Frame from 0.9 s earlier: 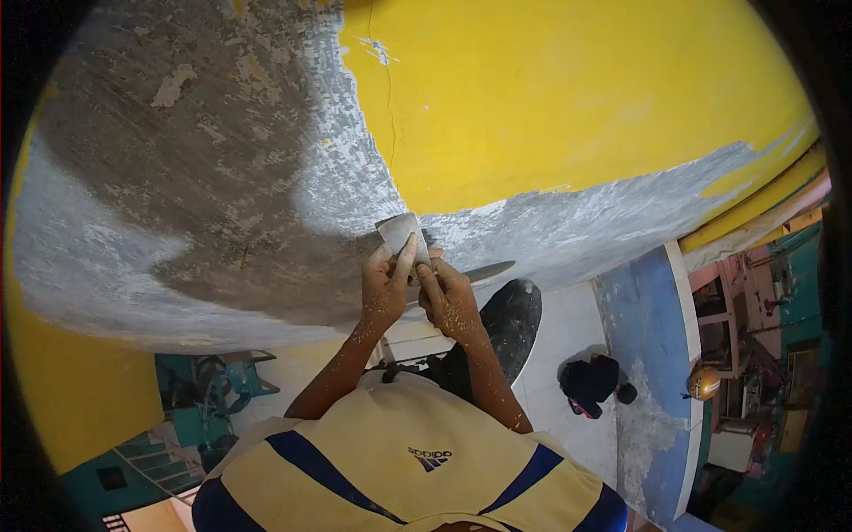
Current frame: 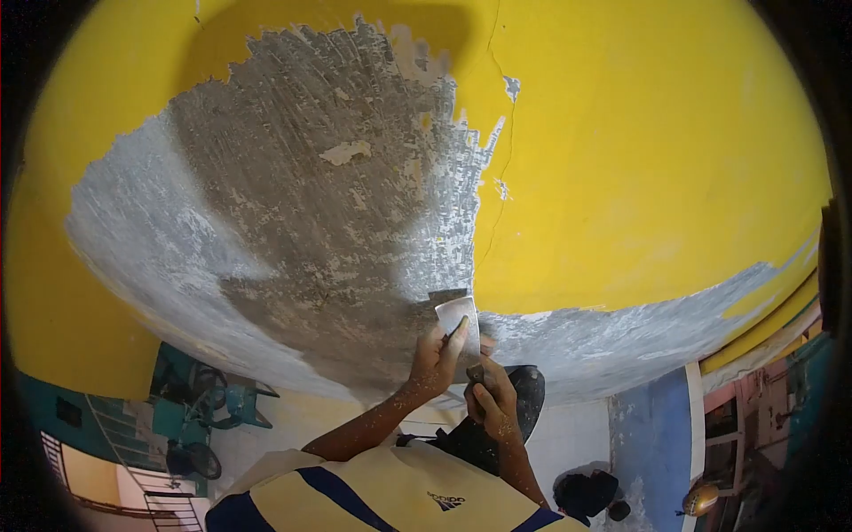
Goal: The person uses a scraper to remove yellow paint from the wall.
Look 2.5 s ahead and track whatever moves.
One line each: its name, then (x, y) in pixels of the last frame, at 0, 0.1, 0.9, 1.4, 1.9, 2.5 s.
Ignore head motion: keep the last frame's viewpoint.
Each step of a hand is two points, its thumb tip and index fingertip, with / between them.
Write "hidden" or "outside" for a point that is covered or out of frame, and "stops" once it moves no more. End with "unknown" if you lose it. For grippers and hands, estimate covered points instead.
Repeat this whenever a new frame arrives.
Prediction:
right hand: (476, 385)/(476, 356) (472, 384)/(469, 355) (489, 377)/(481, 362) (481, 360)/(474, 341) (486, 373)/(478, 357) (479, 376)/(475, 360)

